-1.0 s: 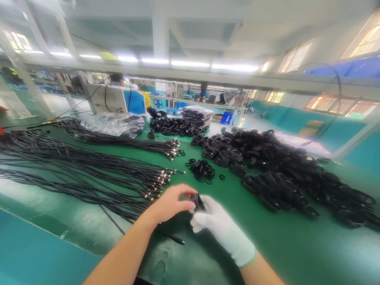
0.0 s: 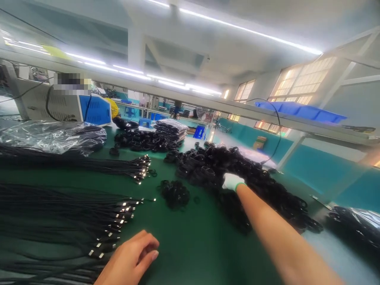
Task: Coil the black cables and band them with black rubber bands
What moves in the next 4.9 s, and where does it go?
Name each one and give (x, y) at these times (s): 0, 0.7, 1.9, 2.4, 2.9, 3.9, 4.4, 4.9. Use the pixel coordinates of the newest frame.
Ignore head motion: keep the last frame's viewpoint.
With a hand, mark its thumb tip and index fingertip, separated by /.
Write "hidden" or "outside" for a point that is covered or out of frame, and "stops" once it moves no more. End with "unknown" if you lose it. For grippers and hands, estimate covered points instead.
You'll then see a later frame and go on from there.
black cable: hidden hidden hidden hidden outside (165, 268) outside (198, 264)
left hand: (155, 250)/(156, 256) (158, 284)/(160, 268) (50, 249)/(70, 238) (16, 225)/(21, 230) outside (142, 275)/(144, 280) (163, 260)/(153, 265) (151, 279)/outside
right hand: (222, 179)/(224, 177) (173, 238)/(175, 218) unknown

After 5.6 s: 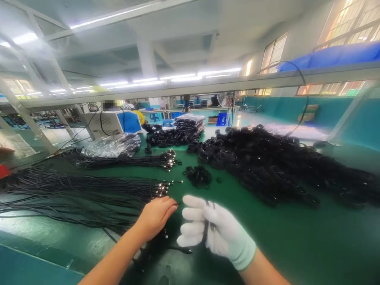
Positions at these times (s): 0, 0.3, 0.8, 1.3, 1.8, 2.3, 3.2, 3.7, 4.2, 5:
black cable: (207, 222) (211, 218) (194, 253) (211, 213) (187, 262) (200, 219) (194, 249) (202, 237) outside (194, 257)
left hand: (176, 204)/(177, 210) (187, 235)/(183, 245) (190, 229)/(187, 224) (185, 221)/(183, 228) (182, 237)/(179, 232) (173, 221)/(174, 229) (181, 224)/(184, 233) (141, 244)/(146, 244) outside/(89, 274) (191, 238)/(189, 248)
right hand: (208, 210)/(188, 203) (210, 195)/(198, 188) (190, 239)/(172, 244) (211, 193)/(202, 185) (181, 246)/(168, 248) (200, 200)/(192, 193) (187, 233)/(175, 247) (199, 228)/(185, 236) outside (202, 226)/outside

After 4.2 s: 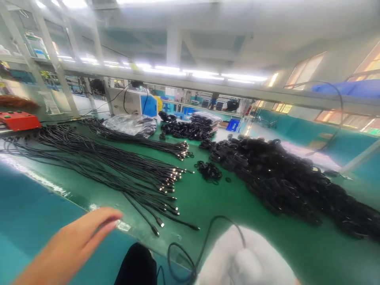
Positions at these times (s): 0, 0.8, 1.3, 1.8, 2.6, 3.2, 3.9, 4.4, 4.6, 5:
black cable: (193, 265) (219, 225) (242, 236) (228, 228) (225, 228) (203, 270) outside (205, 236) (198, 259) outside
left hand: (116, 224)/(121, 219) (217, 211)/(213, 218) unknown
right hand: (242, 265)/(203, 278) (227, 205)/(193, 239) (241, 209)/(217, 206) (236, 186)/(221, 182) (231, 206)/(227, 209) (219, 263)/(197, 253) (205, 283)/(191, 275) (209, 215)/(205, 215) (194, 244)/(182, 234) (195, 276)/(181, 268)

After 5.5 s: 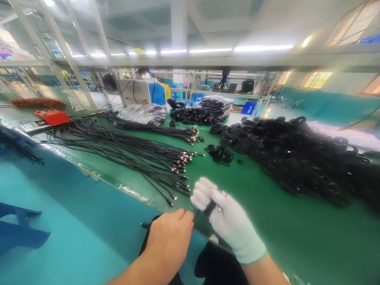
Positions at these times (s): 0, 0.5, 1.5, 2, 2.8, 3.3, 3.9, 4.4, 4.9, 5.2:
black cable: (210, 208) (206, 224) (206, 224) (200, 222) (202, 224) (203, 201) (206, 204) (208, 204) (225, 186) (239, 178)
left hand: (185, 222)/(188, 228) (202, 213)/(201, 207) (201, 203)/(203, 206) (195, 214)/(198, 214) (197, 207)/(209, 212) (195, 193)/(209, 195) (200, 192)/(203, 187) (197, 193)/(203, 196) (207, 164)/(207, 166) (218, 162)/(220, 162)
right hand: (215, 190)/(205, 181) (203, 214)/(190, 209) (207, 218)/(196, 217) (193, 243)/(184, 253) (218, 203)/(208, 216) (194, 219)/(187, 196) (200, 201)/(192, 200) (200, 208)/(194, 204) (222, 183)/(213, 178) (236, 171)/(226, 170)

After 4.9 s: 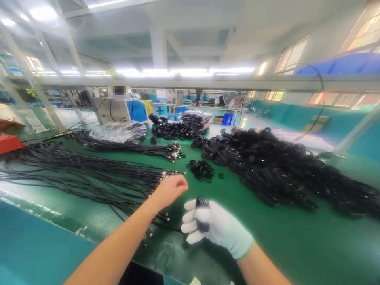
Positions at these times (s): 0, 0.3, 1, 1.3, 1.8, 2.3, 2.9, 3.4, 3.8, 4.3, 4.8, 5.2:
black cable: (202, 215) (217, 203) (209, 206) (208, 213) (207, 210) (193, 216) (205, 215) (205, 209) (196, 206) (192, 205) (192, 208) (191, 210)
black rubber band: hidden hidden (192, 208) (192, 227) (188, 208) (190, 214) (195, 226) hidden hidden hidden hidden hidden
left hand: (186, 188)/(186, 190) (200, 181)/(201, 181) (194, 200)/(193, 208) (187, 225)/(186, 225) (180, 224)/(190, 210) (193, 237)/(200, 211) (185, 226)/(186, 234) (193, 196)/(198, 186) (188, 196)/(197, 195) (192, 190)/(193, 189) (193, 208)/(189, 212) (182, 205)/(192, 202)
right hand: (197, 214)/(191, 206) (213, 195)/(204, 194) (203, 202)/(198, 197) (204, 228)/(195, 217) (207, 204)/(195, 200) (187, 236)/(184, 210) (202, 242)/(194, 211) (202, 222)/(192, 191) (206, 195)/(189, 203) (192, 211)/(188, 194) (191, 214)/(187, 202) (189, 224)/(184, 203)

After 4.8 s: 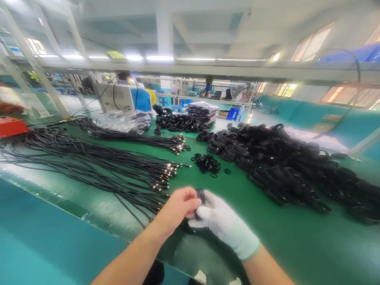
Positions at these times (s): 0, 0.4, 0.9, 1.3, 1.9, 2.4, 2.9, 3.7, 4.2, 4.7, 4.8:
black cable: (199, 203) (198, 204) (201, 202) (199, 204) (198, 205) (198, 205) (208, 194) (219, 193) (261, 149) hidden hidden
left hand: (201, 203)/(196, 206) (189, 199)/(199, 196) (195, 190)/(200, 184) (193, 200)/(201, 189) (195, 200)/(199, 191) (195, 199)/(198, 192) (191, 185)/(193, 181) (190, 188)/(192, 190) (192, 191)/(193, 195) (191, 193)/(193, 196) (192, 198)/(195, 199)
right hand: (199, 210)/(194, 196) (196, 219)/(191, 197) (205, 202)/(195, 196) (206, 192)/(188, 203) (199, 200)/(191, 204) (204, 191)/(190, 202) (206, 202)/(207, 185) (222, 200)/(222, 182) (258, 153)/(264, 146) (262, 148)/(266, 146) (252, 150)/(255, 144)

